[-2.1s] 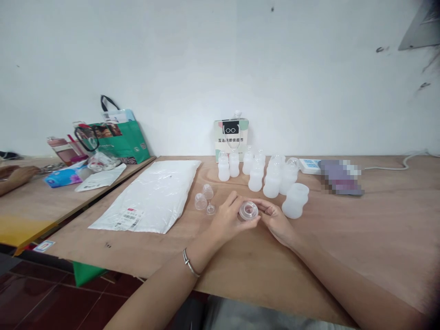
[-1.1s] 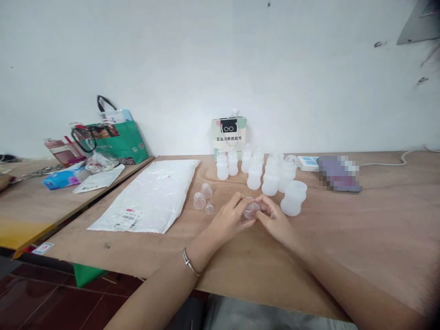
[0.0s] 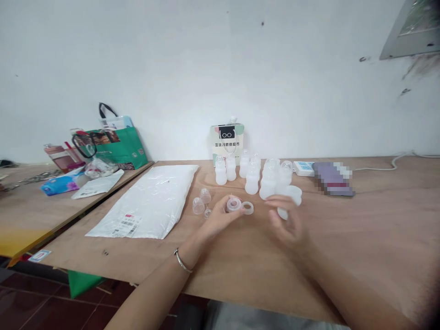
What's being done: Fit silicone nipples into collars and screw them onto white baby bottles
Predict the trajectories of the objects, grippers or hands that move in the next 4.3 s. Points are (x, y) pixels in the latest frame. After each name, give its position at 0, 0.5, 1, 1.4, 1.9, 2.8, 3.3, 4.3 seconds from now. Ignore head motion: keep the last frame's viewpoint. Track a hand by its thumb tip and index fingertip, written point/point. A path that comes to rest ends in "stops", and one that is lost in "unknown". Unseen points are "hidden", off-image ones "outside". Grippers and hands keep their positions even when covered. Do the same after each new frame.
clear collar with silicone nipple: (234, 204) (233, 200) (230, 198) (233, 199) (234, 201) (238, 198) (233, 202) (243, 193)
white baby bottle: (290, 200) (290, 204) (271, 209) (254, 214) (255, 218) (257, 215) (254, 210) (260, 212)
left hand: (246, 209)/(242, 205) (245, 203)/(241, 209) (238, 198)/(239, 203) (240, 198)/(243, 200) (243, 208)/(249, 199) (241, 201)/(240, 198) (239, 199)/(238, 207) (238, 198)/(237, 190)
right hand: (273, 212)/(269, 204) (287, 193)/(311, 189) unknown

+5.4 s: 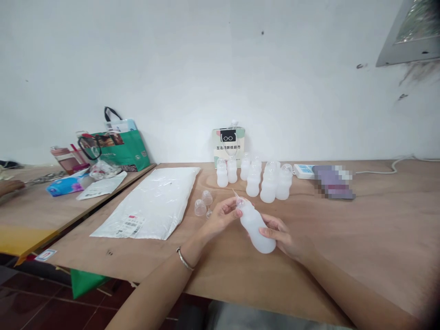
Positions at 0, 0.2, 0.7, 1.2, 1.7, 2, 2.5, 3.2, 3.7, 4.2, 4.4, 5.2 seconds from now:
clear collar with silicone nipple: (242, 204) (245, 203) (252, 201) (252, 201) (253, 196) (252, 199) (254, 198) (225, 181) (233, 172) stops
white baby bottle: (257, 229) (250, 223) (251, 216) (251, 216) (251, 214) (250, 216) (252, 215) (230, 189) (234, 183) stops
clear dome cap: (200, 208) (200, 208) (200, 208) (197, 190) (255, 188) (254, 191) (255, 190) (222, 176) (233, 164) stops
left hand: (245, 211)/(252, 201) (243, 208)/(248, 194) (200, 191)/(203, 190) (200, 191)/(200, 185) (256, 195)/(255, 182) (256, 201)/(255, 187) (258, 208)/(255, 185) (235, 187)/(227, 175) (242, 180)/(228, 165) (240, 177)/(225, 164) (221, 176)/(221, 180) (212, 219)/(213, 212)
right hand: (259, 229)/(247, 223) (253, 229)/(246, 210) (250, 220)/(253, 206) (249, 221)/(253, 206) (249, 220)/(251, 205) (250, 220)/(251, 205) (250, 220)/(250, 203) (247, 224)/(246, 214) (247, 224)/(245, 221) (249, 220)/(247, 221) (252, 216)/(253, 224) (243, 210)/(243, 205)

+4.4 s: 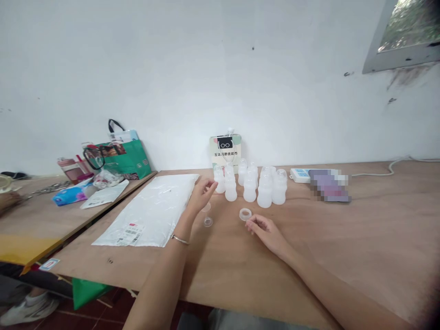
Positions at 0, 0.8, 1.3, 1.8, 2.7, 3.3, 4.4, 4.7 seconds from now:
translucent collar ring: (245, 214) (245, 215) (248, 211) (247, 210) (244, 213) (241, 213) (240, 220) (242, 223)
clear silicone nipple: (208, 222) (209, 220) (223, 202) (243, 208) (243, 213) (241, 213) (239, 219) (241, 222)
left hand: (217, 183)/(218, 186) (210, 225)/(211, 218) (225, 205)/(230, 199) (243, 213)/(245, 210) (246, 221)/(246, 205) (245, 221)/(239, 211) (241, 228)/(242, 218) (244, 230)/(239, 222)
right hand: (247, 221)/(248, 229) (239, 215)/(240, 210) (252, 206)/(248, 207) (250, 205)/(244, 203) (245, 214)/(244, 212) (243, 213)/(246, 215) (245, 215)/(242, 218) (244, 217)/(241, 219)

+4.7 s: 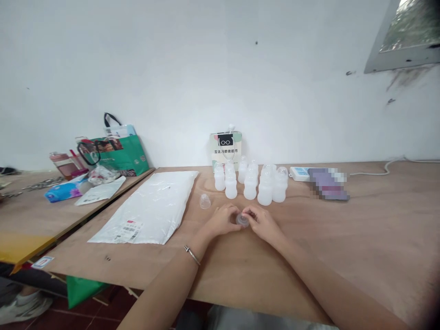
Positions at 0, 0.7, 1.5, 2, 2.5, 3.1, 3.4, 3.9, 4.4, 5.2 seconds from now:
translucent collar ring: (243, 220) (242, 220) (242, 221) (232, 193) (240, 203) (241, 201) (242, 201) (242, 200) (241, 205) (236, 199)
clear silicone nipple: (242, 219) (242, 216) (242, 217) (232, 189) (239, 198) (241, 195) (241, 194) (240, 195) (239, 200) (233, 195)
white baby bottle: hidden hidden hidden (245, 213) (240, 218) (241, 217) (242, 216) (243, 219) (247, 228) (244, 219)
left hand: (245, 227)/(240, 219) (243, 228)/(240, 218) (247, 230)/(242, 219) (234, 199)/(229, 187) (241, 207)/(237, 197) (242, 208)/(243, 195) (240, 206)/(235, 186) (243, 205)/(243, 199) (243, 205)/(246, 202) (235, 197)/(243, 196)
right hand: (245, 214)/(242, 217) (278, 160)/(274, 161) (323, 157)/(345, 147) (245, 212)/(257, 196) (239, 214)/(241, 203) (240, 214)/(241, 203) (240, 214)/(242, 203) (242, 212)/(242, 204) (238, 223)/(244, 211) (241, 219)/(243, 213)

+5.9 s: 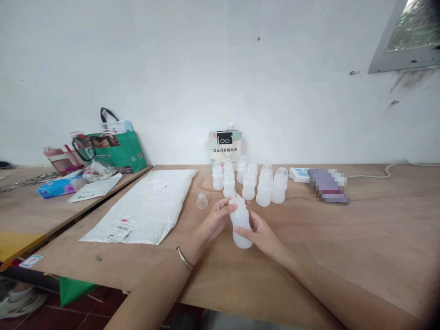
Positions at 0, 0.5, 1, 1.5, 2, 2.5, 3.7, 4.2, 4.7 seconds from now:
white baby bottle: (241, 227) (240, 230) (240, 219) (240, 218) (240, 217) (241, 219) stops
clear dome cap: (202, 201) (202, 201) (202, 201) (205, 197) (237, 191) (241, 196) (242, 195) stops
left hand: (237, 204)/(246, 201) (236, 206)/(246, 204) (195, 183)/(200, 179) (209, 195)/(205, 190) (240, 197)/(237, 185) (240, 203)/(240, 190) (251, 228)/(246, 218) (243, 238)/(234, 211) (245, 288)/(250, 260)
right hand: (236, 228)/(234, 210) (237, 229)/(233, 223) (236, 222)/(239, 202) (237, 221)/(239, 201) (236, 222)/(237, 206) (236, 222)/(237, 204) (241, 230)/(238, 214) (262, 239)/(261, 217) (297, 290)/(282, 263)

